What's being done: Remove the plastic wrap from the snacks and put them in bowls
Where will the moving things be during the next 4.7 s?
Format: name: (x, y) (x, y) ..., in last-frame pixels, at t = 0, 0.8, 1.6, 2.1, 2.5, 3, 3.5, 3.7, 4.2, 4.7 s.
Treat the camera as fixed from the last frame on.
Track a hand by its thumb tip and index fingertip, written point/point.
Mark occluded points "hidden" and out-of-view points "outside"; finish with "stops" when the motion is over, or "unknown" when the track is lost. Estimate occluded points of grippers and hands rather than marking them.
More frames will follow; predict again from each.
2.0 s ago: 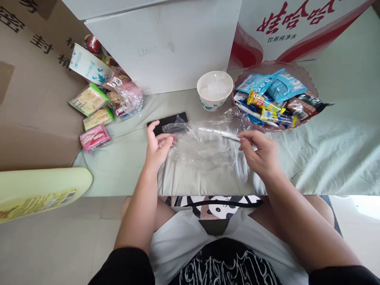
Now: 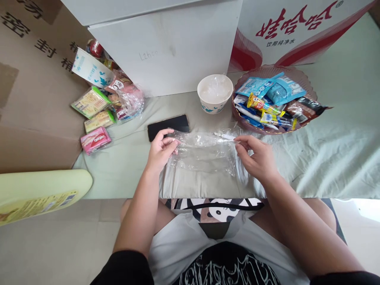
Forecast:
clear plastic wrap sheet: (203, 150) (202, 149) (201, 169) (198, 196) (208, 159) (203, 165) (208, 173) (209, 180) (209, 174) (211, 163)
left hand: (179, 142)/(173, 133) (164, 133)/(158, 129) (167, 132)/(164, 141) (197, 150)/(193, 158) (185, 151)/(212, 145) (202, 157)/(206, 148) (197, 168)/(202, 169) (191, 144)/(204, 164) (199, 160)/(190, 163) (199, 161)/(196, 157)
right hand: (237, 146)/(232, 143) (247, 140)/(243, 141) (236, 144)/(235, 143) (204, 200)/(213, 200) (213, 154)/(218, 161) (212, 161)/(209, 158) (223, 168)/(217, 174) (227, 166)/(214, 171) (212, 167)/(216, 144) (216, 162)/(218, 156)

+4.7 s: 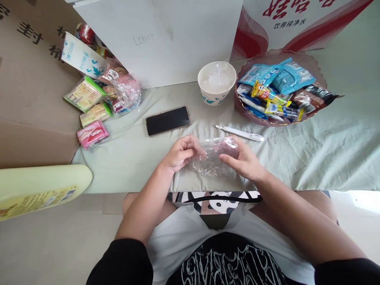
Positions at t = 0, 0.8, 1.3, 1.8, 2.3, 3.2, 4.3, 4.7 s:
clear plastic wrap sheet: (212, 157) (208, 154) (209, 148) (208, 150) (209, 152) (208, 156) hidden hidden
white paper bowl with blue leaf print, holding used wrap: (217, 82) (217, 82) (217, 82) (217, 82) (217, 82) (217, 82) (222, 77) (224, 70)
left hand: (200, 154)/(197, 151) (187, 143)/(190, 148) (194, 145)/(192, 139) (192, 142)/(192, 144) (197, 146)/(198, 147) (209, 159)/(205, 146) (220, 82)/(215, 88) (212, 95)/(214, 89)
right hand: (217, 156)/(219, 149) (227, 148)/(222, 150) (221, 150)/(223, 142) (220, 153)/(220, 147) (220, 153)/(220, 149) (213, 161)/(212, 160) (294, 117)/(294, 115) (276, 121)/(283, 120)

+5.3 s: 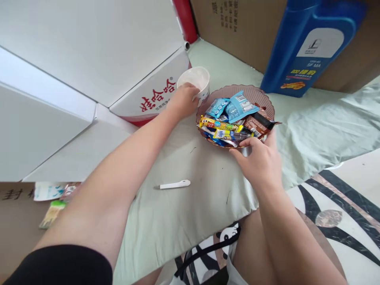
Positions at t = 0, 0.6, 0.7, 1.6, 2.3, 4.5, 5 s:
white paper bowl with blue leaf print, holding used wrap: (194, 84) (217, 72) (217, 72) (217, 72) hidden hidden hidden
pink scalloped bowl of snacks: (236, 117) (243, 102) (239, 101) (215, 60) stops
empty white paper bowl with blue leaf print: (49, 191) (49, 191) (49, 191) (49, 191) (49, 191) (87, 229) (107, 217)
clear plastic bowl: hidden hidden hidden hidden hidden (51, 174) outside
bunch of plastic-wrapped snack packs: hidden hidden hidden hidden outside (34, 168) (46, 206)
left hand: (195, 101)/(199, 102) (186, 128)/(189, 122) (187, 137)/(189, 129) (186, 137)/(189, 129) (102, 244)/(104, 259) outside/(39, 264) (58, 260)/(72, 244)
right hand: (230, 150)/(238, 148) (237, 134)/(238, 132) (232, 132)/(235, 130) (207, 114)/(207, 98) (106, 229)/(106, 218) (31, 203)/(52, 188) outside

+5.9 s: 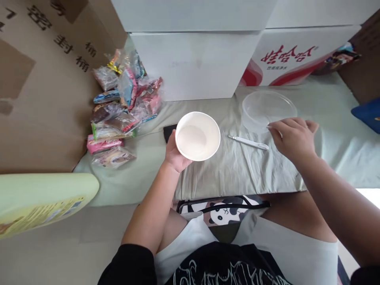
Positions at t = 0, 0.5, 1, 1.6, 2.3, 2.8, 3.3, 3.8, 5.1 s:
white utility knife: (249, 142) (243, 141) (279, 142) (263, 149) (239, 148) (232, 152) (251, 143) (266, 141) (266, 141)
empty white paper bowl with blue leaf print: (198, 137) (217, 134) (231, 123) stops
bundle of red and white snack packets: (113, 158) (113, 158) (113, 158) (136, 161) (216, 145) (215, 146) (224, 154) (225, 161) (231, 161)
clear plastic wrap sheet: (113, 158) (113, 158) (113, 158) (135, 161) (216, 144) (216, 145) (224, 153) (214, 157) (234, 170)
left hand: (176, 127)/(192, 128) (203, 134)/(209, 131) (189, 154)/(183, 147) (155, 167)/(150, 158) (220, 154)/(209, 139) (219, 153)/(210, 141) (219, 161)/(207, 151) (205, 145)/(203, 142) (231, 173)/(229, 166)
right hand: (271, 129)/(268, 130) (249, 145)/(244, 139) (277, 147)/(270, 140) (259, 154)/(253, 148) (241, 154)/(233, 149) (235, 158)/(229, 154) (250, 148)/(247, 146) (236, 166)/(228, 154) (242, 174)/(245, 179)

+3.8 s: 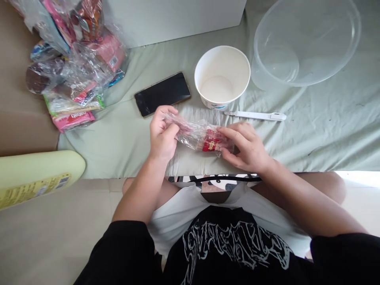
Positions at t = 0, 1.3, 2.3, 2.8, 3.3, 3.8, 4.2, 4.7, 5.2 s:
bundle of red and white snack packets: (211, 139) (218, 139) (280, 125) (317, 32) stops
clear plastic wrap sheet: (196, 134) (220, 150) (209, 144) (206, 153) (210, 145) (200, 138) (197, 143) (197, 142) (201, 123)
left hand: (182, 118)/(181, 114) (212, 158)/(210, 149) (188, 124)/(184, 128) (197, 137)/(189, 143) (174, 145)/(184, 103) (170, 112)/(175, 127) (150, 102)/(149, 131) (151, 102)/(161, 117) (158, 116)/(139, 100)
right hand: (223, 146)/(213, 131) (230, 155)/(235, 160) (282, 133)/(286, 99) (247, 142)/(239, 126) (269, 118)/(259, 128) (251, 128)/(262, 101) (247, 149)/(276, 94) (237, 146)/(229, 129) (257, 132)/(268, 100)

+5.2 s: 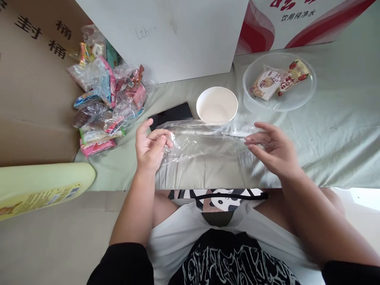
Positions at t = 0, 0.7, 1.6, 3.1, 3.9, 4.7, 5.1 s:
clear plastic wrap sheet: (202, 140) (209, 144) (208, 172) (211, 180) (212, 169) (214, 166) (210, 155)
left hand: (168, 134)/(155, 123) (170, 136)/(168, 143) (169, 126)/(187, 129) (208, 163)/(214, 162) (200, 144)/(201, 148) (199, 148)/(201, 157) (178, 141)/(179, 139)
right hand: (247, 148)/(253, 123) (258, 137)/(258, 140) (219, 173)/(215, 142) (225, 169)/(226, 148) (222, 164)/(227, 168) (231, 152)/(237, 164) (225, 159)/(228, 155)

